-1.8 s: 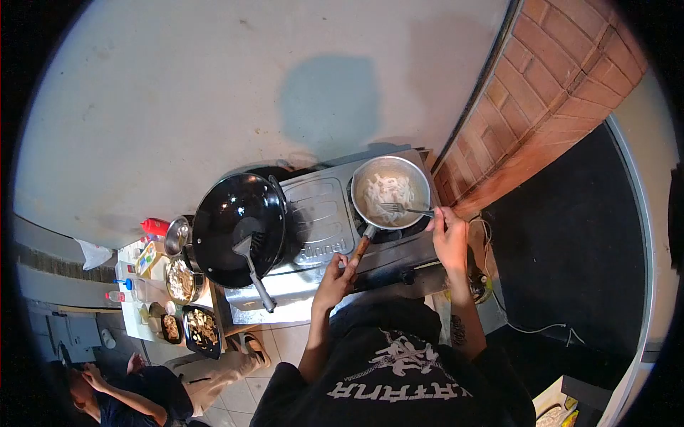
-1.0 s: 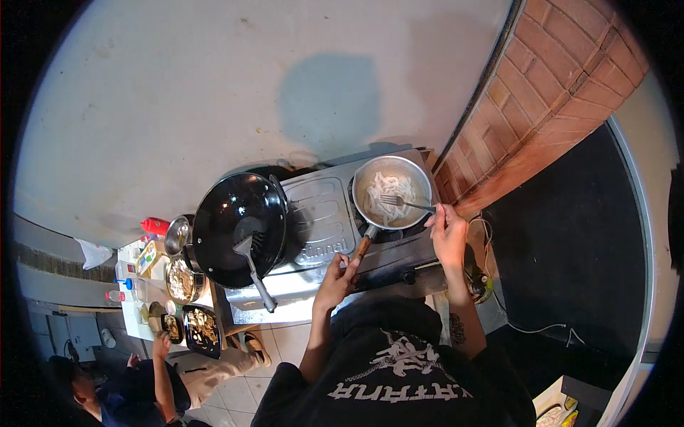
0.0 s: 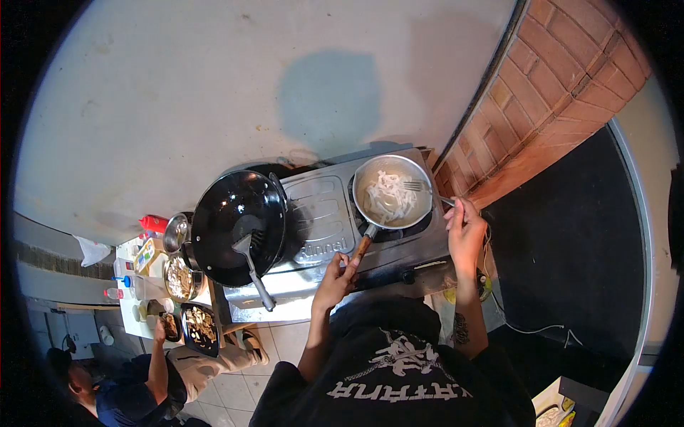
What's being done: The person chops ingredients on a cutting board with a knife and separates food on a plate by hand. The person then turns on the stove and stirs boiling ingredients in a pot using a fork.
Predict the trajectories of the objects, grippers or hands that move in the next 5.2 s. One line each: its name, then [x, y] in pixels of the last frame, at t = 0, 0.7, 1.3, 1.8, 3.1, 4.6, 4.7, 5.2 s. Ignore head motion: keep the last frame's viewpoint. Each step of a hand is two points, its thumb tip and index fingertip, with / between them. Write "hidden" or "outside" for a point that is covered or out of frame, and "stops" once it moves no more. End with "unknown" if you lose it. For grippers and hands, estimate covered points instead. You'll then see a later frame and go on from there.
metal fork: [431, 193] [402, 197] [426, 222] [425, 195] [403, 192] [418, 201] [418, 203] [405, 205]
right hand: [458, 201]/[452, 198] [415, 202]/[412, 193] [452, 232]/[442, 220] [446, 210]/[442, 199] [423, 204]/[421, 196] [453, 209]/[445, 205] [454, 210]/[446, 206] [434, 210]/[426, 207]

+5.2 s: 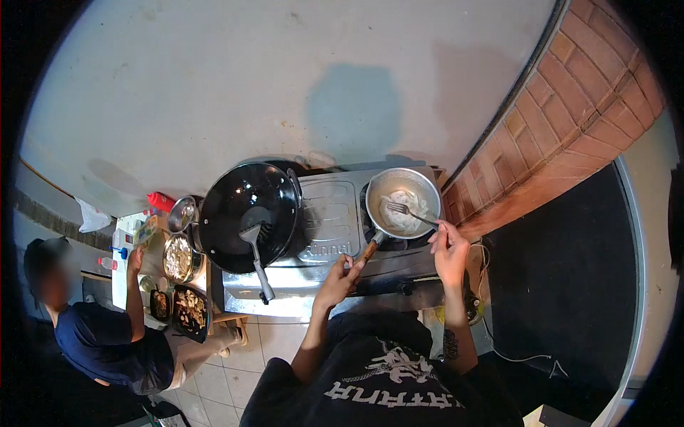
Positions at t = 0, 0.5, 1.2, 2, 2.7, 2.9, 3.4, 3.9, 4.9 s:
metal fork: [415, 216] [409, 211] [402, 208] [437, 224] [435, 222] [439, 214] [427, 227] [425, 220] [436, 221]
right hand: [441, 224]/[434, 221] [433, 218]/[428, 215] [429, 214]/[421, 211] [468, 236]/[461, 230] [461, 232]/[456, 227] [461, 226]/[458, 221] [449, 230]/[443, 230] [456, 230]/[447, 225] [466, 228]/[462, 222]

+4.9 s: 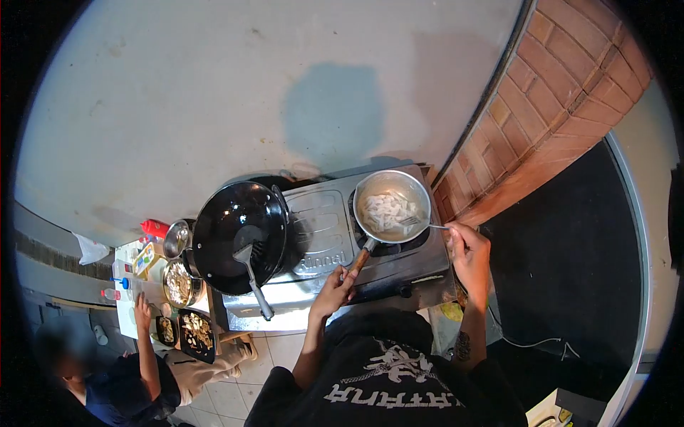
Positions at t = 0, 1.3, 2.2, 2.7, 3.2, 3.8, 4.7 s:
metal fork: [425, 224] [415, 227] [421, 209] [416, 221] [405, 223] [425, 225] [413, 211]
left hand: [357, 269]/[347, 276] [358, 269]/[347, 277] [359, 269]/[363, 278] [360, 271]/[366, 280] [358, 270]/[361, 281] stops
right hand: [456, 229]/[452, 222] [442, 239]/[435, 232] [441, 224]/[436, 215] [449, 230]/[442, 222] [427, 227]/[418, 221] [451, 225]/[443, 222] [442, 223]/[435, 214]

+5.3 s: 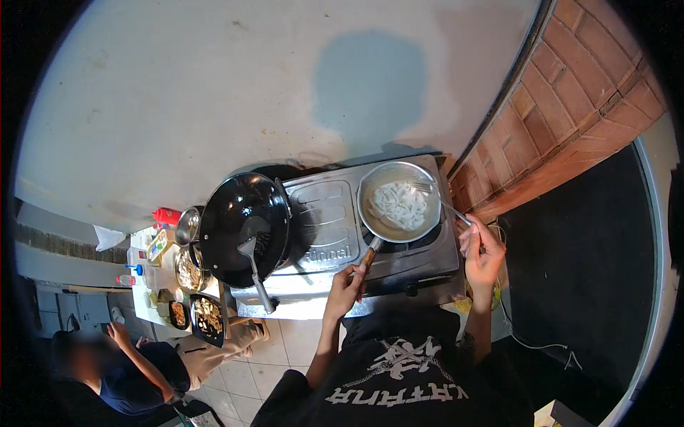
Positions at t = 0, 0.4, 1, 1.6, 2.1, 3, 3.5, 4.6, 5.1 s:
metal fork: [445, 204] [439, 216] [453, 226] [441, 230] [445, 213] [401, 222] [403, 220] [439, 234] [435, 230]
right hand: [471, 226]/[468, 215] [468, 239]/[464, 227] [491, 246]/[485, 238] [475, 245]/[473, 240] [471, 229]/[469, 219] [430, 231]/[424, 224] [432, 233]/[429, 225] [470, 251]/[468, 241] [465, 243]/[464, 236]

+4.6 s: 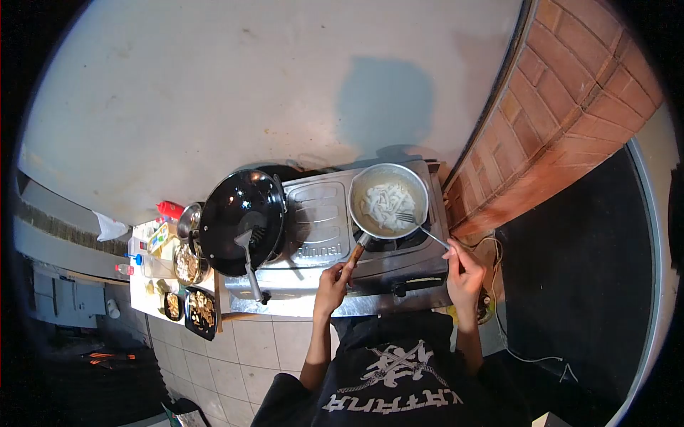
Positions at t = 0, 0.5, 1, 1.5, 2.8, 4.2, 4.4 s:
metal fork: [423, 230] [419, 225] [379, 202] [425, 216] [414, 201] [422, 219] [418, 201]
left hand: [352, 260]/[356, 267] [347, 262]/[349, 268] [345, 271]/[340, 265] [345, 272]/[334, 271] [340, 273]/[332, 272] [352, 298]/[335, 282] [350, 279]/[332, 269]
right hand: [454, 247]/[452, 238] [448, 239]/[447, 232] [403, 207]/[398, 200] [454, 226]/[450, 217] [451, 209]/[446, 202] [461, 222]/[454, 214] [450, 198]/[442, 193]

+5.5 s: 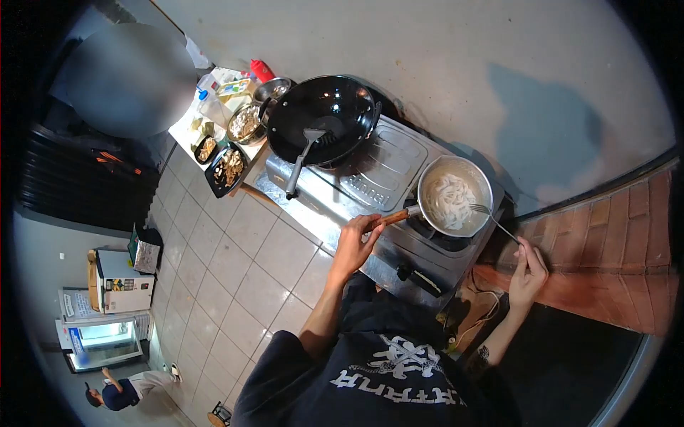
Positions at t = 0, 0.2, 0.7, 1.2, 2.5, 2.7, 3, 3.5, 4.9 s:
metal fork: [497, 222] [489, 208] [470, 213] [467, 249] [464, 256] [463, 255] [467, 252] [447, 230] [471, 214]
left hand: [382, 223]/[377, 215] [380, 228]/[375, 216] [368, 226]/[369, 213] [385, 221]/[391, 211] [394, 230]/[387, 228] [392, 231]/[388, 226] [386, 225]/[386, 224] stops
right hand: [524, 245]/[522, 234] [515, 229]/[513, 217] [495, 236]/[495, 228] [479, 288]/[483, 278] [471, 298]/[478, 289] [469, 298]/[476, 289] [477, 292]/[481, 282] [466, 252]/[469, 245] [492, 238]/[494, 233]

